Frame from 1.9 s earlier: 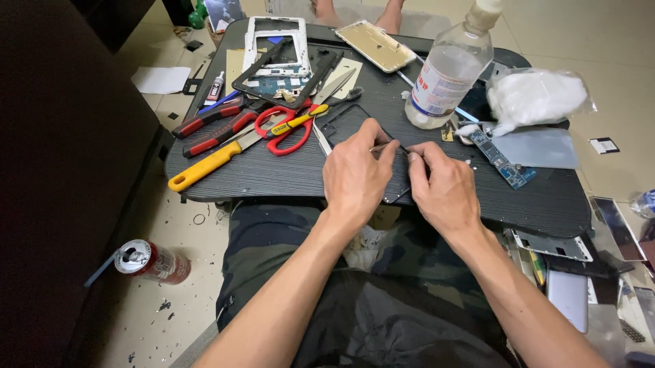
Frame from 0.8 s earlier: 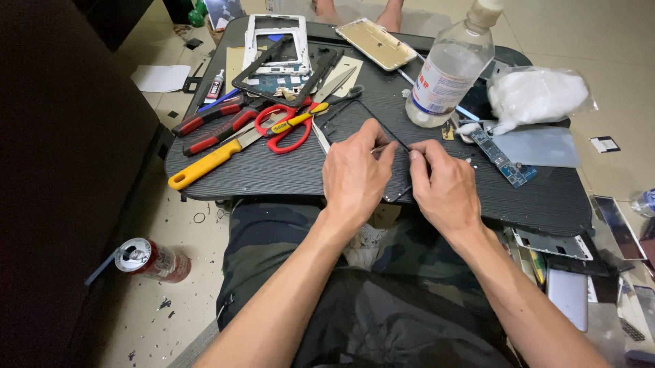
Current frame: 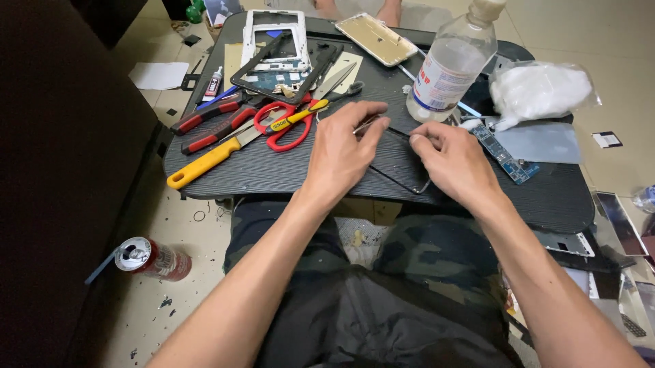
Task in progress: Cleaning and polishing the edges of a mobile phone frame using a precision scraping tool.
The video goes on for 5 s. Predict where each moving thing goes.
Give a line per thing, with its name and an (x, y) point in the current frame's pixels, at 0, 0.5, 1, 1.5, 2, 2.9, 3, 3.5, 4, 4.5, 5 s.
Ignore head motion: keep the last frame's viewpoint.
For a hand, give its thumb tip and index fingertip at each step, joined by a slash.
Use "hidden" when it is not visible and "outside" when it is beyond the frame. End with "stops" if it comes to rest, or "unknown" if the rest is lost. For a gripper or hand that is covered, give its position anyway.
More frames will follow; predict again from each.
metal tweezers scraping tool: (362, 126) (367, 131) (364, 127) (364, 128) (368, 130) (369, 130) (366, 127) (375, 133) (371, 131) stops
left hand: (382, 121)/(385, 109) (390, 136)/(385, 128) (384, 135)/(381, 128) (385, 134)/(385, 130) (388, 135)/(385, 128) (387, 134)/(382, 129) (386, 132)/(379, 127) (390, 138)/(382, 132) stops

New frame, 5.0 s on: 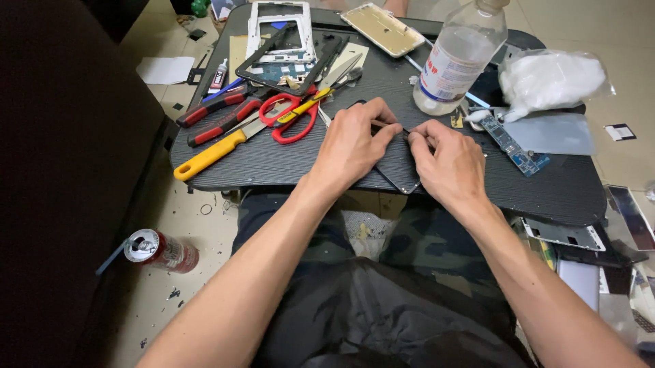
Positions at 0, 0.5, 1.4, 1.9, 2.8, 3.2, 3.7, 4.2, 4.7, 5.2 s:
metal tweezers scraping tool: (376, 123) (376, 123) (363, 114) (357, 112) (357, 111) (357, 111) (362, 112) (364, 113) (362, 111) (369, 118)
left hand: (397, 129)/(394, 126) (396, 129)/(393, 128) (381, 118)/(378, 115) (373, 115)/(372, 112) (375, 115)/(371, 113) (374, 114)/(371, 113) (380, 116)/(375, 117) (382, 118)/(378, 118) (377, 114)/(376, 114) (390, 123)/(390, 124)

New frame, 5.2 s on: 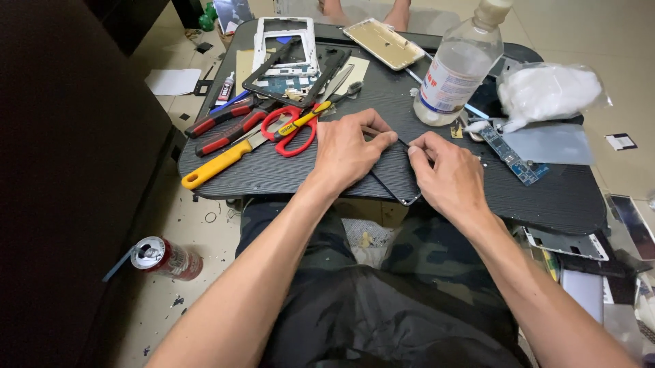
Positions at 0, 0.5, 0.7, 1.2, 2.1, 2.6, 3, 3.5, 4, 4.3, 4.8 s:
metal tweezers scraping tool: (369, 131) (368, 129) (369, 130) (369, 130) (371, 129) (376, 133) (376, 133) (376, 133) (379, 136) (385, 140) (380, 136)

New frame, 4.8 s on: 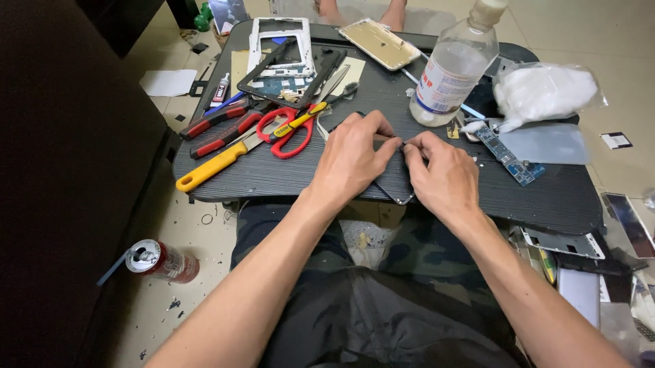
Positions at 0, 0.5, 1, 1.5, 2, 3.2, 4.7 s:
right hand: (414, 150)/(409, 152) (414, 151)/(408, 154) (413, 152)/(408, 153) (413, 151)/(409, 154) (415, 150)/(409, 153) (419, 143)/(414, 137) (427, 136)/(417, 132)

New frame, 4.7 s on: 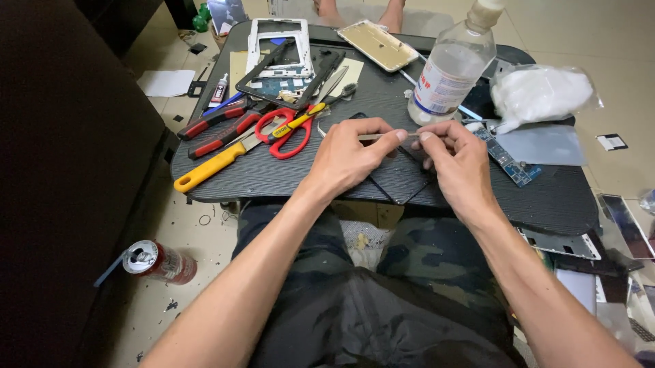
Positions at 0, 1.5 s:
metal tweezers scraping tool: (377, 136) (343, 109)
left hand: (399, 135)/(397, 147) (356, 101)/(356, 97)
right hand: (426, 137)/(416, 133) (430, 134)/(421, 149)

